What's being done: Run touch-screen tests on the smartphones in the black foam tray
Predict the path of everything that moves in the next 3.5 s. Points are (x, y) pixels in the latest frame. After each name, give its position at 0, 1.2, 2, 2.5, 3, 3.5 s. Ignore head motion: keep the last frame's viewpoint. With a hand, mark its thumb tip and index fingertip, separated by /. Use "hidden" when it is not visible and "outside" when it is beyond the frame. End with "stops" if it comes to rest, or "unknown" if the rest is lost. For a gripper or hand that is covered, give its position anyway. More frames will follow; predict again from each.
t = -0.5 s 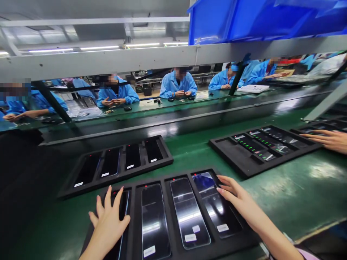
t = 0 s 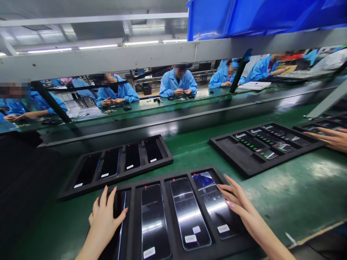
left hand: (119, 201)/(114, 189) (154, 204)/(158, 177) (138, 191)/(139, 176) (119, 206)/(118, 187) outside/(126, 232) (141, 240)/(141, 205)
right hand: (227, 196)/(226, 178) (187, 204)/(196, 183) (189, 203)/(190, 190) (189, 203)/(190, 190) unknown

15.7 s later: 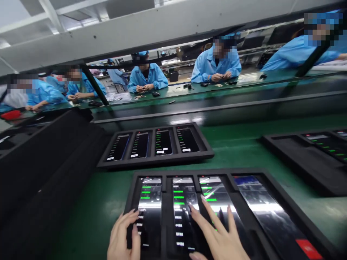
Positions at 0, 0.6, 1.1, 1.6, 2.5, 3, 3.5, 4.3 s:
left hand: (133, 226)/(138, 219) (143, 224)/(145, 212) (151, 224)/(151, 206) (148, 228)/(151, 216) (146, 186)/(153, 183) (158, 181)/(156, 180) (149, 172)/(149, 181) (189, 175)/(181, 186)
right hand: (195, 243)/(192, 211) (240, 234)/(236, 204) (239, 232)/(235, 206) (192, 235)/(190, 206) (192, 184)/(189, 187) (184, 181)/(186, 182) (180, 173)/(184, 178) (237, 171)/(239, 182)

